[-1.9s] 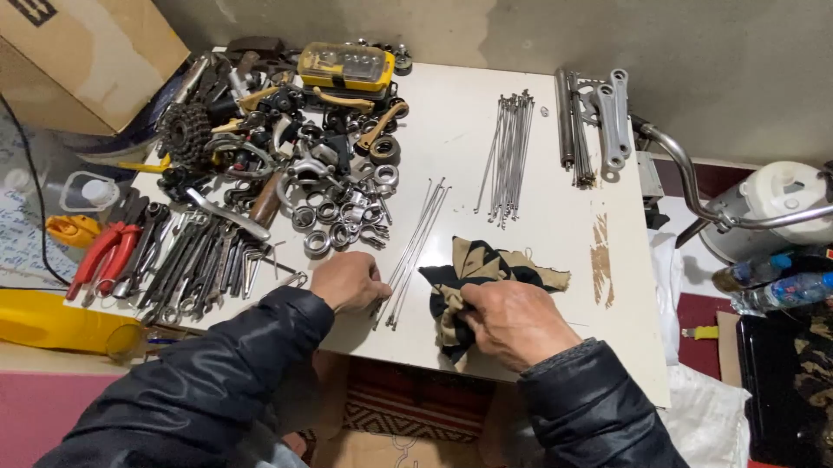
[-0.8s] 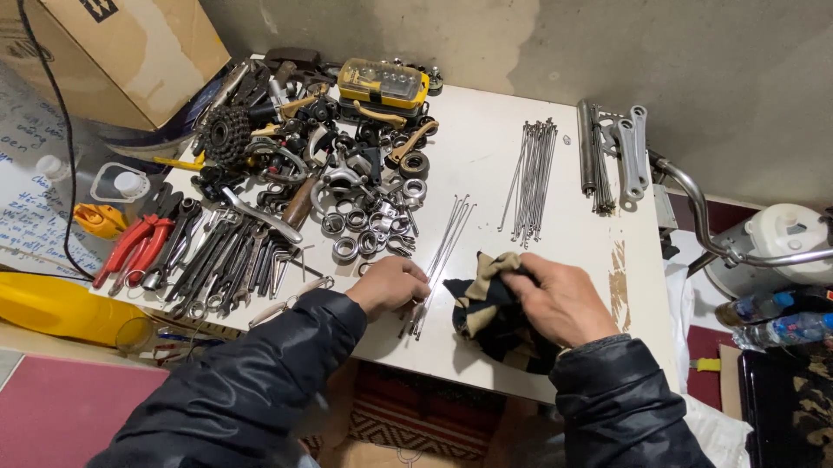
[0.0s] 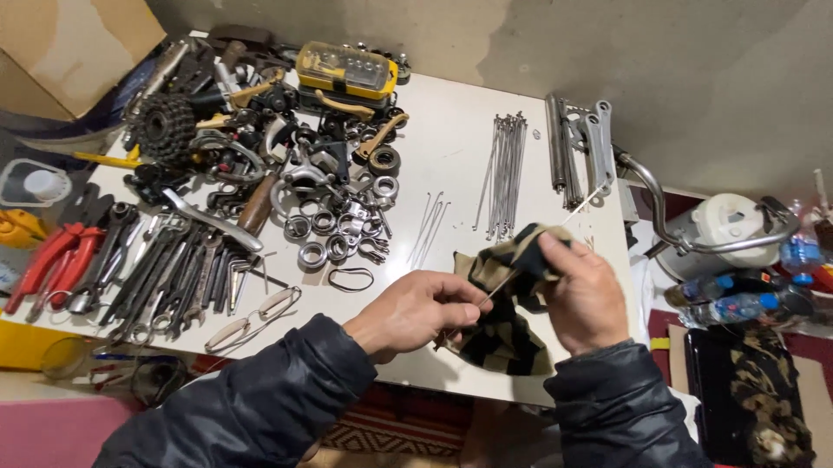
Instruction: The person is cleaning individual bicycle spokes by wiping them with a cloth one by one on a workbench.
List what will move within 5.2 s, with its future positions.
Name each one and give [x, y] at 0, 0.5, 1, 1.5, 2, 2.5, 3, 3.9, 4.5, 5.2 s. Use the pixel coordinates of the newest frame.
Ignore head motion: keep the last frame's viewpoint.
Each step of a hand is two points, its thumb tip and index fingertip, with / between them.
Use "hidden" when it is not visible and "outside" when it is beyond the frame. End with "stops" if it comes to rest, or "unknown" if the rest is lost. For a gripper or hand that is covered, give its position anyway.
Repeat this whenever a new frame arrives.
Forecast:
black and tan striped cloth: [505, 292] [521, 285] [525, 280] [505, 298] [527, 272] [504, 292] [518, 281] [509, 286] [510, 279] [532, 270]
thin steel bicycle spoke: [521, 266] [525, 277] [526, 288] [499, 278] [533, 299] [494, 280] [519, 295] [531, 249] [512, 274] [536, 296]
left hand: [479, 309]/[488, 306] [477, 324]/[476, 313] [478, 328]/[484, 326] [472, 311]/[464, 299] [482, 345]/[483, 351] [469, 318]/[465, 312] [484, 329]/[482, 334] [481, 311]/[481, 299] [487, 308]/[486, 295] [492, 344]/[489, 335]
right hand: [536, 229]/[526, 235] [578, 218]/[565, 224] [592, 223]/[585, 233] [515, 239]/[510, 250] [622, 223]/[616, 218] [518, 248]/[499, 258] [584, 230]/[562, 240] [528, 247]/[511, 250] [532, 248]/[515, 239] [598, 230]/[578, 221]

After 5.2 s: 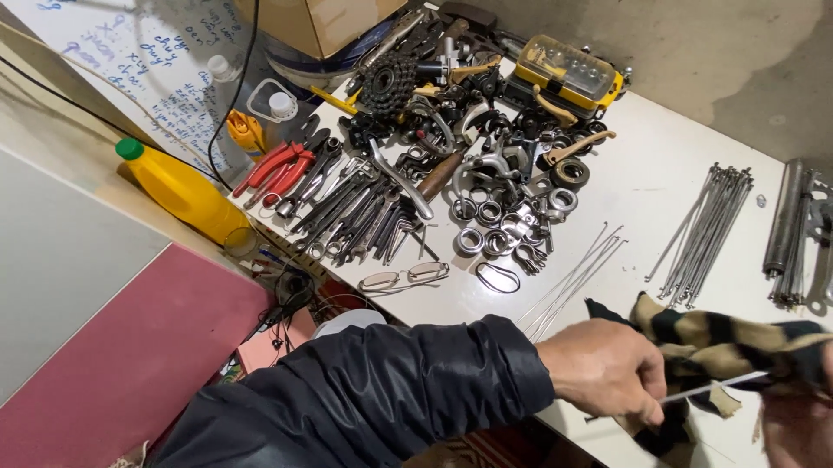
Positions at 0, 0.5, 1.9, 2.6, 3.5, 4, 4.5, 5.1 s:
black and tan striped cloth: [703, 354] [699, 352] [715, 353] stops
thin steel bicycle spoke: [709, 387] [707, 375] [719, 408] [718, 419] [725, 412] [721, 417] [719, 415] [715, 410]
left hand: [659, 420]/[651, 407] [664, 396]/[665, 407] [652, 452]/[633, 430] [653, 466]/[636, 447] [650, 445]/[645, 458] [657, 460]/[643, 456] outside/[632, 440] [666, 466]/[630, 434]
right hand: [831, 348]/[799, 325] [805, 335]/[780, 324] outside outside outside outside outside outside

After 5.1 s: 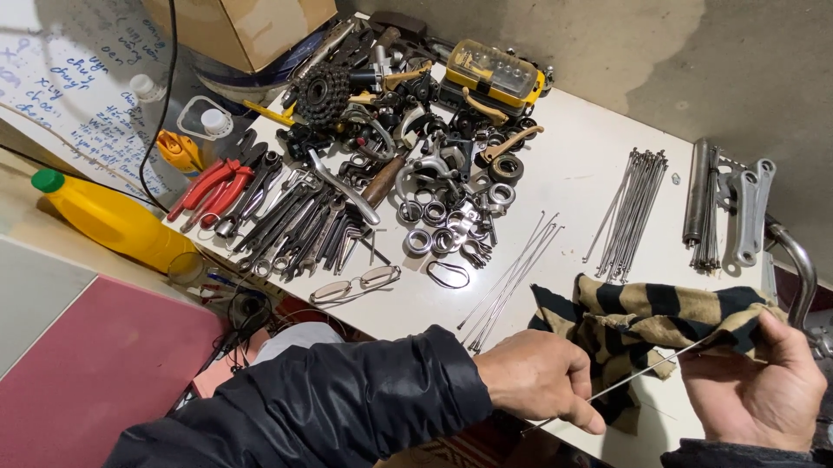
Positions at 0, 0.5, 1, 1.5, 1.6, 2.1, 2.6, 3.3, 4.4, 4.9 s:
black and tan striped cloth: [644, 325] [643, 326] [639, 327] [648, 326] [647, 327] [636, 326] [638, 329] [634, 338] [638, 340] [642, 347]
thin steel bicycle spoke: [644, 371] [643, 378] [647, 361] [651, 381] [648, 375] [632, 378] [634, 384] [632, 388] [628, 369] [646, 341]
left hand: [605, 429]/[575, 405] [597, 424]/[588, 416] [598, 401]/[594, 402] [604, 429]/[585, 407] [599, 420]/[586, 403] [598, 411]/[589, 413] [601, 420]/[592, 422] [604, 425]/[594, 426] [599, 401]/[601, 400] [609, 356]/[611, 369]
right hand: [758, 315]/[758, 309] [757, 314]/[760, 304] [748, 312]/[739, 302] [772, 323]/[775, 308] [769, 321]/[768, 299] [742, 310]/[737, 294] [737, 309]/[730, 297] [728, 309]/[725, 300] [733, 314]/[725, 309] [704, 317]/[685, 312]

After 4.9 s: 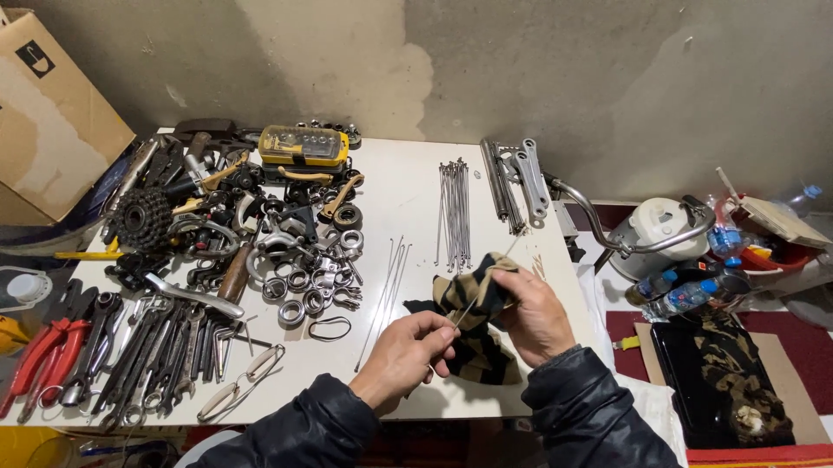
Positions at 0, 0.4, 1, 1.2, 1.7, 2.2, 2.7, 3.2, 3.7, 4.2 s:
thin steel bicycle spoke: [471, 307] [471, 300] [469, 297] [462, 323] [468, 342] [467, 346] [462, 340] [471, 336] [475, 350] [471, 353]
left hand: [451, 331]/[457, 340] [452, 327]/[455, 334] [444, 324]/[455, 332] [453, 339]/[460, 345] [464, 367]/[459, 368] [468, 374]/[451, 369] [463, 362]/[455, 364] [462, 357]/[471, 364] [474, 375]/[465, 381] [476, 381]/[452, 379]
right hand: [498, 272]/[488, 274] [490, 276]/[483, 279] [481, 281]/[472, 284] [496, 270]/[490, 273] [520, 261]/[517, 260] [524, 259]/[523, 268] [510, 263]/[503, 257] [528, 260]/[521, 253] [534, 259]/[531, 253] [528, 259]/[523, 254]

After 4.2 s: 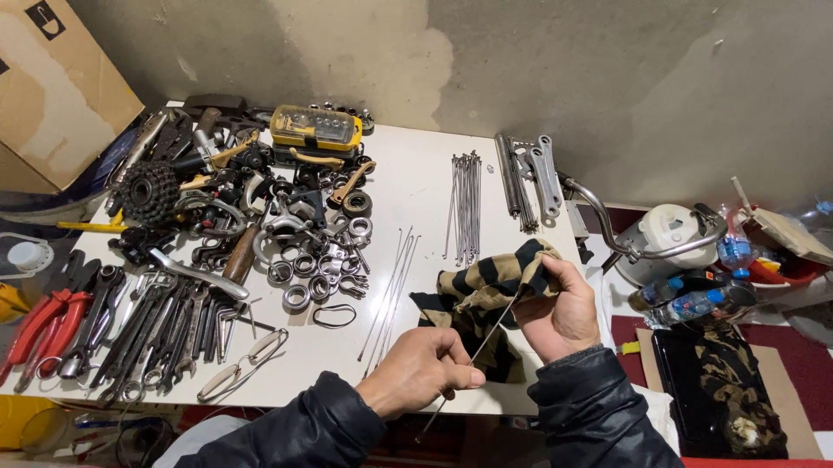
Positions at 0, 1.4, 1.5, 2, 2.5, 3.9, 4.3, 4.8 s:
black and tan striped cloth: [487, 298] [483, 298] [483, 298] [486, 294] [495, 295] [492, 293] [465, 309] [490, 293]
thin steel bicycle spoke: [479, 350] [480, 344] [483, 347] [490, 338] [494, 345] [490, 343] [471, 303] [501, 326]
left hand: [483, 379]/[459, 375] [483, 358]/[484, 367] [481, 360]/[490, 369] [475, 361]/[485, 366] [483, 378]/[471, 380] [483, 372]/[475, 380] [470, 344]/[458, 351] [479, 369]/[486, 375]
right hand: [543, 258]/[538, 253] [538, 260]/[533, 256] [540, 259]/[535, 256] [543, 259]/[538, 249] [558, 259]/[558, 254] [550, 261]/[547, 252] [474, 288]/[471, 290] [553, 256]/[559, 250]

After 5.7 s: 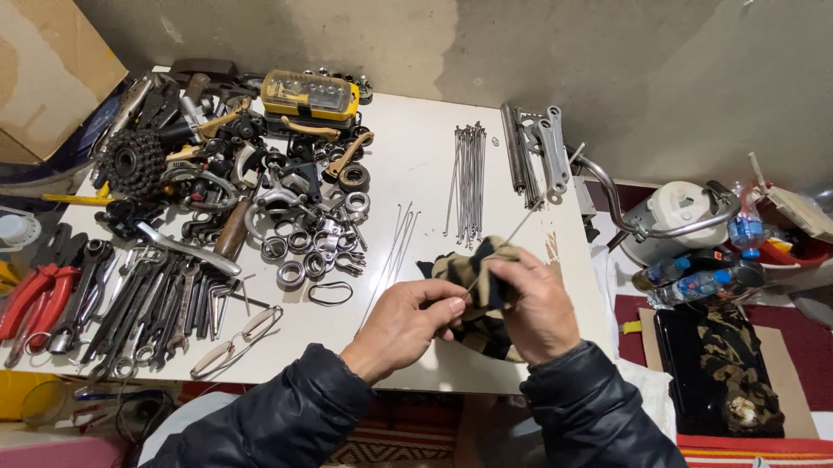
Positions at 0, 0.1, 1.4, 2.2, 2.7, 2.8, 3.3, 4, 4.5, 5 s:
black and tan striped cloth: [476, 289] [483, 284] [483, 282] [465, 292] [485, 280] [495, 275] [497, 280] [504, 277] [506, 278] [498, 279]
thin steel bicycle spoke: [508, 239] [512, 245] [504, 265] [497, 239] [507, 267] [512, 281] [509, 290] [520, 296] [516, 296] [507, 285]
left hand: [462, 303]/[472, 297] [464, 310]/[474, 304] [468, 322]/[472, 316] [455, 300]/[467, 300] [466, 321]/[473, 322] [472, 334]/[479, 332] [466, 343]/[463, 334] [467, 351]/[476, 353] [462, 351]/[461, 347] [464, 340]/[461, 329]
right hand: [492, 259]/[486, 258] [508, 249]/[500, 248] [517, 248]/[508, 245] [470, 279]/[465, 276] [522, 247]/[519, 239] [553, 233]/[552, 228] [561, 238]/[563, 237] [572, 235]/[571, 231] [586, 229]/[585, 230] [550, 235]/[547, 237]

